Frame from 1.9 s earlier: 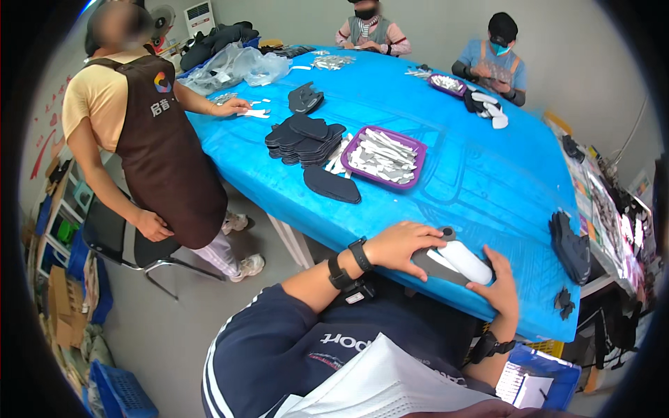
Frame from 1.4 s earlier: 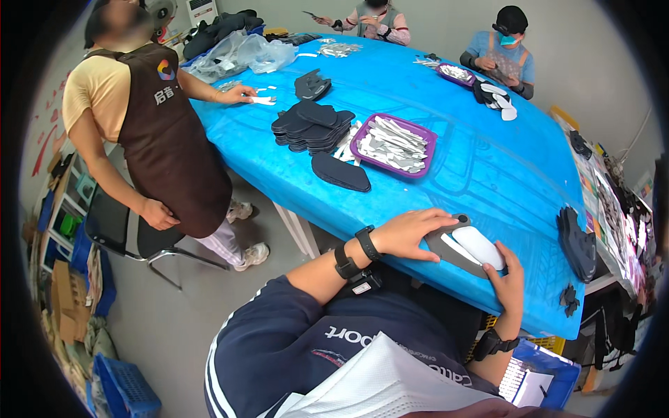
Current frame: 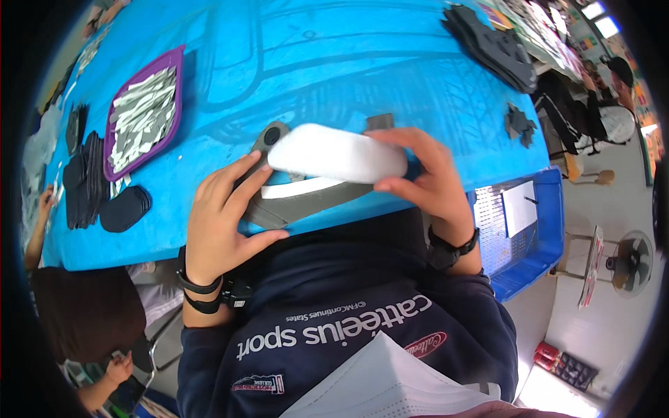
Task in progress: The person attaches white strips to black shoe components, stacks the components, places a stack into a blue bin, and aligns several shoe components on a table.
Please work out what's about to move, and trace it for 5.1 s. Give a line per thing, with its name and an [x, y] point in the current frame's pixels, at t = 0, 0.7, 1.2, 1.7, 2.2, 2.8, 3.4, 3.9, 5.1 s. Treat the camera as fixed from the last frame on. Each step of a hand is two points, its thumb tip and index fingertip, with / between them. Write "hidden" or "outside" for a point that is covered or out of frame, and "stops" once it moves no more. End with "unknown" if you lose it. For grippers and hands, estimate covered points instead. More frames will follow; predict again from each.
white fabric strip: [338, 155] [303, 186] [304, 182] [310, 178] [319, 176] [322, 181] stops
left hand: [278, 230]/[265, 169] [264, 231]/[270, 206] [268, 225]/[276, 200] [266, 223]/[275, 200] [292, 244]/[275, 197] [269, 213]/[307, 175] [288, 214]/[328, 187] [278, 209]/[314, 170] [271, 206]/[285, 163]
right hand: [372, 185]/[377, 137] [358, 222]/[354, 193] [366, 207]/[361, 184] [367, 212]/[360, 183] [381, 191]/[389, 142] [593, 215]/[587, 157] [326, 387]/[283, 408] [511, 355]/[515, 320] [337, 189]/[328, 157]

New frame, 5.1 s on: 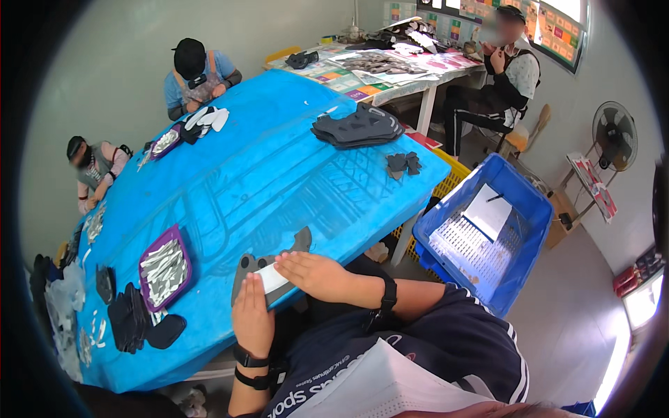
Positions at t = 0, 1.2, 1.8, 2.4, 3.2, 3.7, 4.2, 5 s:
left hand: [265, 309]/[257, 276] [258, 315]/[249, 283] [262, 313]/[251, 277] [263, 312]/[252, 276] [224, 343]/[158, 309] [262, 347]/[218, 300] [229, 333]/[203, 293] [277, 310]/[261, 274]
right hand: [297, 281]/[281, 264] [303, 277]/[287, 260] [308, 286]/[278, 262] [307, 284]/[278, 262] [386, 346]/[347, 292] [363, 318]/[325, 263] [364, 327]/[320, 324] [293, 306]/[264, 273]

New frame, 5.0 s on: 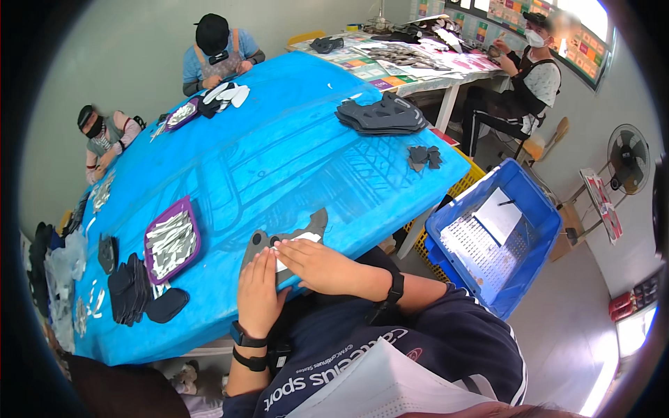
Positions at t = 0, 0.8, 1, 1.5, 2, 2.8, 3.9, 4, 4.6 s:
black shoe component: [282, 247] [282, 247] [282, 247] [282, 247] [282, 247] [282, 247] [282, 247] [282, 247] [293, 261]
left hand: [285, 291]/[272, 252] [277, 290]/[272, 250] [281, 285]/[273, 251] [278, 288]/[272, 250] [277, 291]/[272, 252] [264, 282]/[239, 253] [287, 303]/[266, 261] [287, 302]/[267, 261] [264, 303]/[274, 283]
right hand: [302, 288]/[276, 252] [312, 330]/[268, 338] [301, 319]/[251, 284] [317, 331]/[271, 285] [378, 325]/[361, 322] [397, 225]/[399, 184] [337, 260]/[317, 231] [348, 269]/[330, 239] [300, 305]/[280, 283]

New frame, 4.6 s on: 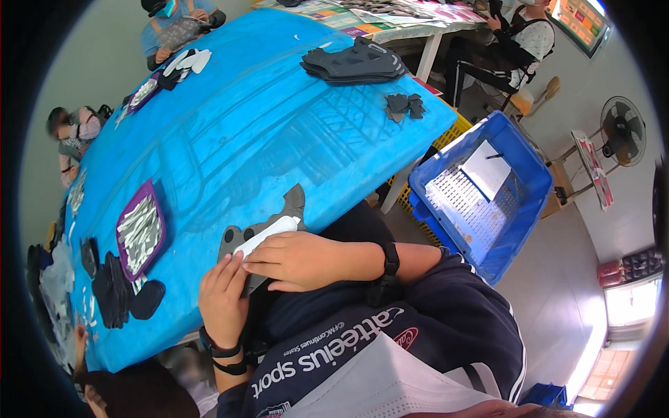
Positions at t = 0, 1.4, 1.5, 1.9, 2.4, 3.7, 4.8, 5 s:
black shoe component: [261, 235] [248, 234] [254, 232] [298, 139] [364, 57] [366, 75] [354, 95] [327, 114]
stack of black shoe components: [354, 63] [354, 63] [354, 63] [354, 63] [354, 63] [351, 68] [337, 78] [308, 94]
left hand: [237, 285]/[244, 262] [247, 272]/[233, 254] [248, 273]/[235, 255] [230, 289]/[187, 242] [182, 266]/[151, 254] [187, 241]/[158, 219] [202, 239]/[169, 207] [246, 224]/[220, 158]
right hand: [274, 284]/[249, 263] [280, 222]/[270, 200] [284, 219]/[274, 200] [332, 127]/[341, 110] [388, 52]/[401, 42] [381, 71]/[384, 61] [374, 72]/[367, 53] [351, 87]/[346, 65]

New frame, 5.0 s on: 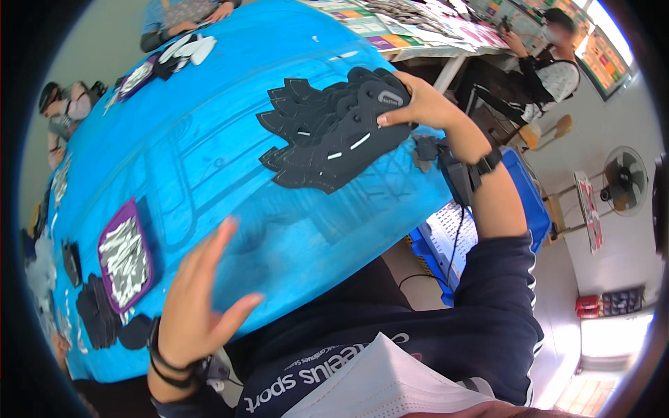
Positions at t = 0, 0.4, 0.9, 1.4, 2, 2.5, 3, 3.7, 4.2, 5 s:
black shoe component: [344, 144] [328, 233] [335, 285] [322, 264] [319, 256] [302, 250] [286, 252] [306, 270] [303, 268] [296, 281]
stack of black shoe components: [332, 130] [307, 210] [320, 252] [298, 243] [295, 222] [280, 218] [272, 214] [268, 221] [278, 227] [277, 235]
left hand: [253, 299]/[220, 222] [326, 250]/[307, 134] [328, 302]/[318, 191] [302, 250]/[318, 182] [309, 254]/[306, 154] [288, 239]/[285, 148] [287, 266]/[263, 181] [300, 289]/[284, 258] [322, 288]/[283, 173] [303, 299]/[272, 171]
right hand: [380, 123]/[376, 91] [357, 230]/[363, 177] [349, 266]/[346, 198] [336, 256]/[336, 193] [320, 267]/[341, 176] [307, 259]/[325, 180] [308, 253]/[317, 179] [303, 261]/[312, 189] [305, 259]/[320, 190] [306, 265]/[313, 201]

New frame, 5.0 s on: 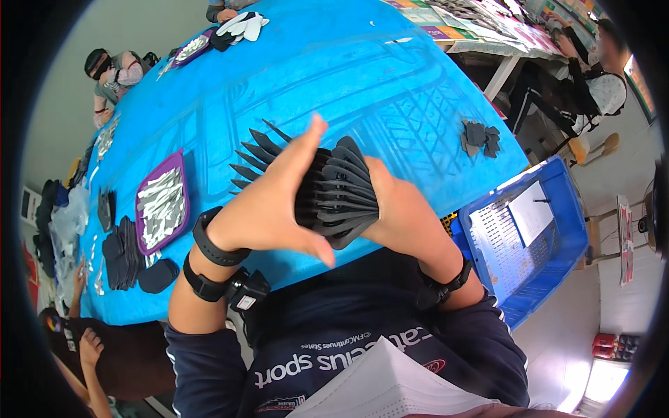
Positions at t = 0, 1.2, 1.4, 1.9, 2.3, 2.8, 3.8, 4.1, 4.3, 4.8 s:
black shoe component: [329, 236] [328, 242] [328, 242] [328, 241] [327, 236] [329, 252] [392, 253] [488, 251] [541, 218] [488, 213]
stack of black shoe components: [319, 188] [313, 193] [313, 192] [311, 194] [311, 192] [317, 206] [381, 211] [476, 218] [544, 211] [485, 214]
left hand: [332, 251]/[322, 123] [304, 209]/[320, 180] [306, 229]/[317, 196] [312, 250]/[319, 217] [325, 280]/[326, 241] [314, 263]/[305, 164] [358, 292]/[368, 251] [355, 333]/[342, 193] [256, 263]/[236, 189] [171, 267]/[164, 238]
right hand: [342, 225]/[358, 163] [340, 227]/[357, 165] [342, 225]/[358, 164] [343, 226]/[361, 163] [342, 226]/[359, 163] [343, 231]/[352, 180] [370, 286]/[373, 236] [472, 258]/[483, 209] [553, 223]/[556, 209] [490, 211]/[490, 215]

